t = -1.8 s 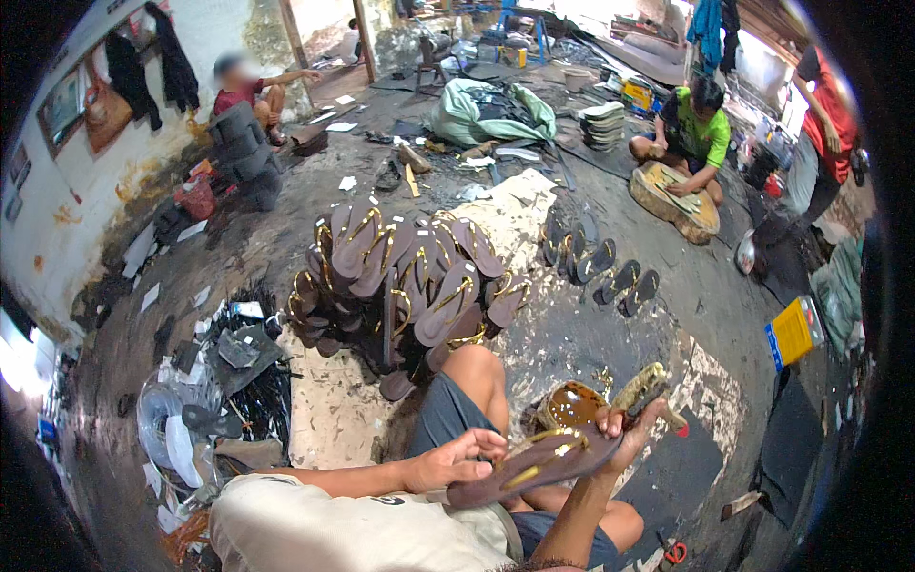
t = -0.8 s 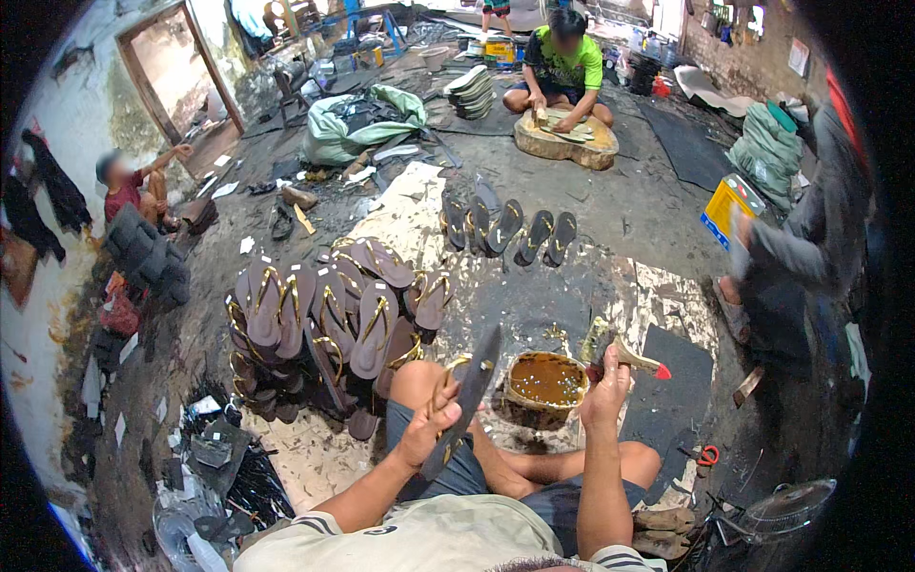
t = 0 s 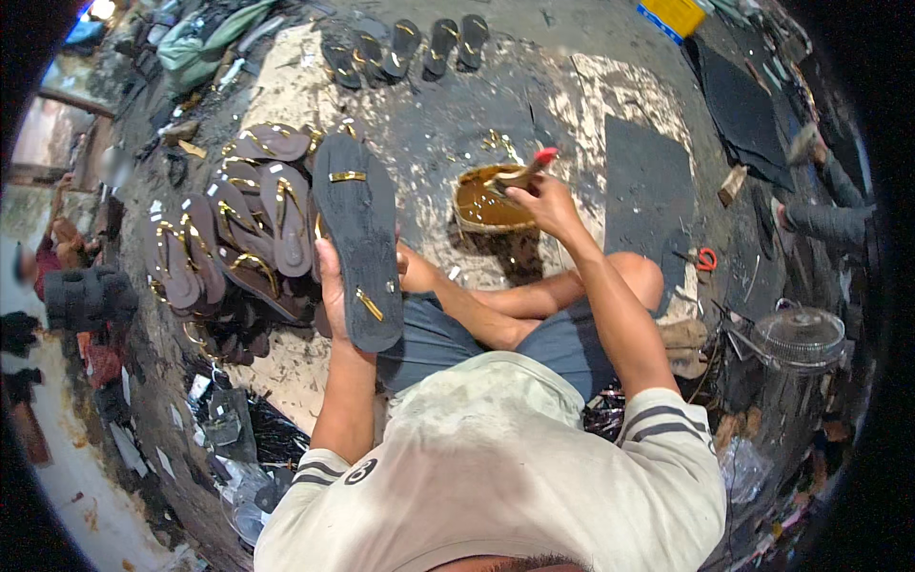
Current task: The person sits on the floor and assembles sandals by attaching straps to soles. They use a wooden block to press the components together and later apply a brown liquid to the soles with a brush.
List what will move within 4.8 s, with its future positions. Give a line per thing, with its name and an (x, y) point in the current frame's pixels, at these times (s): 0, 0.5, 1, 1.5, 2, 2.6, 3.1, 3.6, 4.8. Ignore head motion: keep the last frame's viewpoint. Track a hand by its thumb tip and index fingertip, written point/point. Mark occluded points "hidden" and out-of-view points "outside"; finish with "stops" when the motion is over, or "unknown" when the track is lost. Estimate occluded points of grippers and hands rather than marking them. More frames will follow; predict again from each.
wooden brush with red tip: (520, 173) (567, 196) (495, 212) (558, 115) (489, 265) (517, 193) (664, 200) (713, 282) (556, 150)
brown sandal with gold straps: (359, 240) (384, 227) (440, 219) (441, 228) (396, 153) (409, 137) (479, 110) (519, 59) (506, 47)
left hand: (322, 241)/(372, 221) (342, 225)/(407, 210) (405, 209)/(454, 193) (393, 229)/(438, 205) (357, 146)/(398, 119) (365, 131)/(405, 119) (477, 133)/(471, 130) (520, 82)/(513, 76) (333, 310)/(311, 280)
right hand: (510, 189)/(514, 182) (566, 201)/(573, 191) (467, 241)/(467, 214) (532, 130)/(527, 109) (453, 294)/(455, 269) (484, 224)/(486, 194) (645, 200)/(639, 200) (700, 279)/(696, 280) (538, 163)/(542, 151)

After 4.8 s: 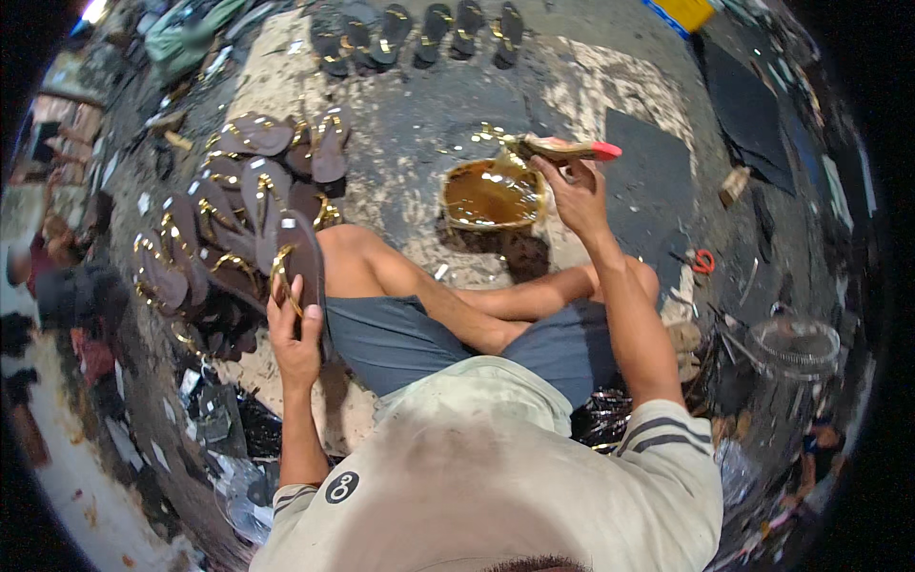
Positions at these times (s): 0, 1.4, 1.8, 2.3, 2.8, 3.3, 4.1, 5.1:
wooden brush with red tip: (558, 149) (479, 213) (453, 281) (505, 220) (700, 257) (711, 270) (560, 159) (449, 164)
brown sandal with gold straps: (299, 279) (404, 213) (409, 175) (422, 134) (525, 82) (533, 38) (546, 43) (546, 43)
brown sandal with gold straps: hidden hidden hidden hidden hidden hidden (156, 248) (413, 238)
left hand: (315, 310)/(293, 278) (338, 220)/(395, 192) (363, 170)/(388, 138) (380, 130)/(426, 129) (505, 109)/(494, 101) (548, 76)/(534, 64) (165, 249)/(158, 260) (354, 217)/(401, 198)
right hand: (537, 162)/(543, 149) (452, 235)/(453, 210) (437, 295)/(438, 270) (474, 254)/(477, 218) (682, 253)/(680, 245) (702, 275)/(698, 273) (531, 176)/(536, 172) (426, 203)/(428, 178)

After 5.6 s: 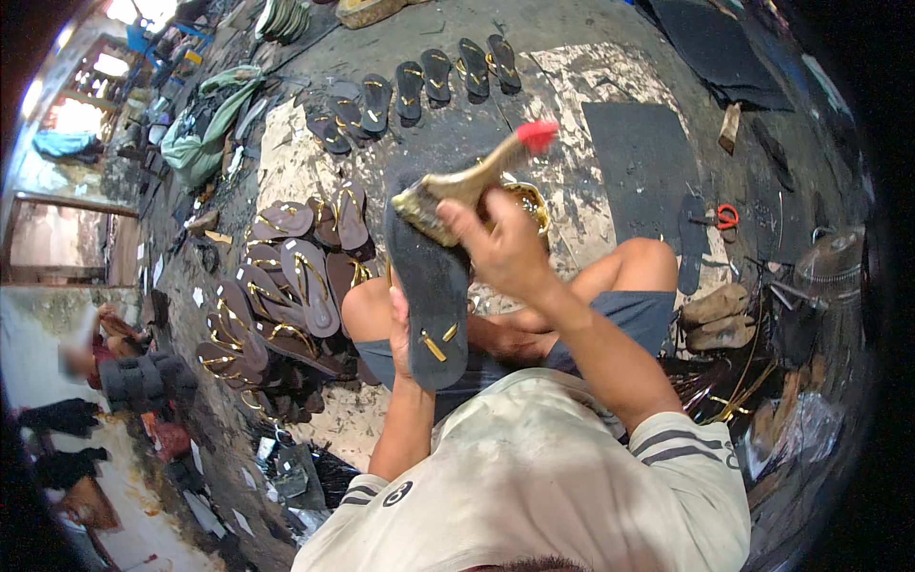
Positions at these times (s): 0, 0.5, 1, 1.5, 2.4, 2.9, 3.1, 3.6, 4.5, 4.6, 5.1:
wooden brush with red tip: (465, 182) (465, 309) (446, 270) (626, 187) (656, 180) (499, 207) (540, 172) (427, 216) (458, 277) (450, 327) (435, 302)
brown sandal with gold straps: (429, 279) (377, 241) (417, 209) (413, 185) (363, 183) stops
brown sandal with gold straps: (352, 216) (352, 216) (352, 216) (352, 216) (342, 212) (326, 316) (353, 319) (402, 278) (374, 244) (369, 235) (390, 198)
left hand: (389, 295)/(418, 261) (344, 249)/(381, 216) (383, 217)/(423, 199) (420, 204)/(422, 200) (329, 208)/(322, 217) (300, 342)/(305, 337) (376, 351)/(354, 326) (368, 281)/(398, 252) (343, 263)/(372, 227) (339, 250)/(356, 214) (359, 193)/(387, 176)
right hand: (460, 188)/(456, 170) (445, 334)/(438, 311) (444, 288)/(436, 269) (603, 195)/(600, 188) (626, 186)/(626, 175) (503, 215)/(505, 208) (538, 198)/(536, 184) (423, 248)/(416, 233) (435, 308)/(428, 282) (437, 339)/(429, 319) (443, 302)/(431, 284)

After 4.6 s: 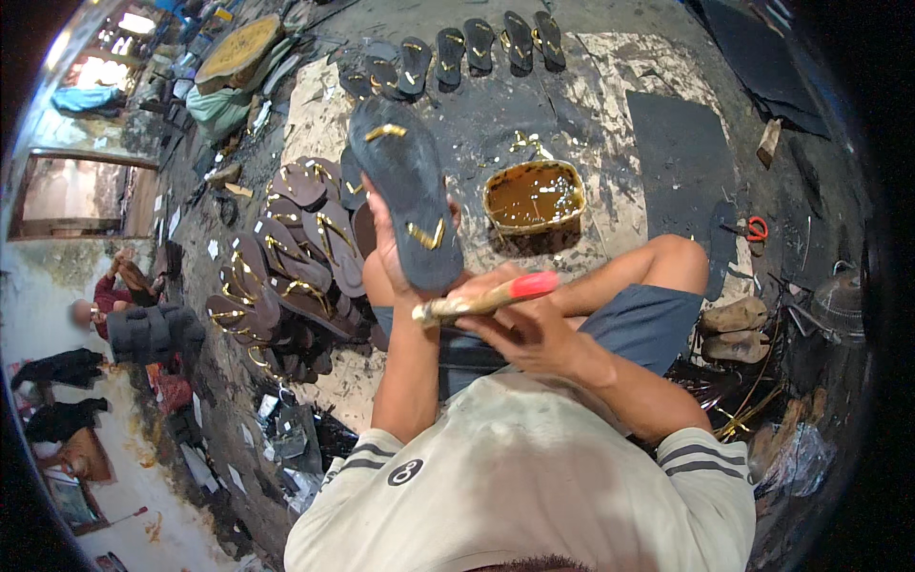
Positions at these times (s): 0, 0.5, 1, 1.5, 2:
wooden brush with red tip: (483, 299) (467, 272) (708, 220) (628, 157) (577, 150)
brown sandal with gold straps: (406, 193) (430, 157) (443, 129) (433, 128) (433, 128)
brown sandal with gold straps: hidden (302, 184) (302, 184) (278, 197) (356, 270)
left hand: (370, 206)/(392, 170) (395, 150)/(426, 136) (431, 126)/(434, 135) (292, 176)/(276, 183) (378, 295)/(355, 270)
right hand: (467, 311)/(463, 288) (475, 273)/(465, 251) (672, 221)/(682, 204) (603, 171)/(604, 161) (560, 174)/(561, 160)

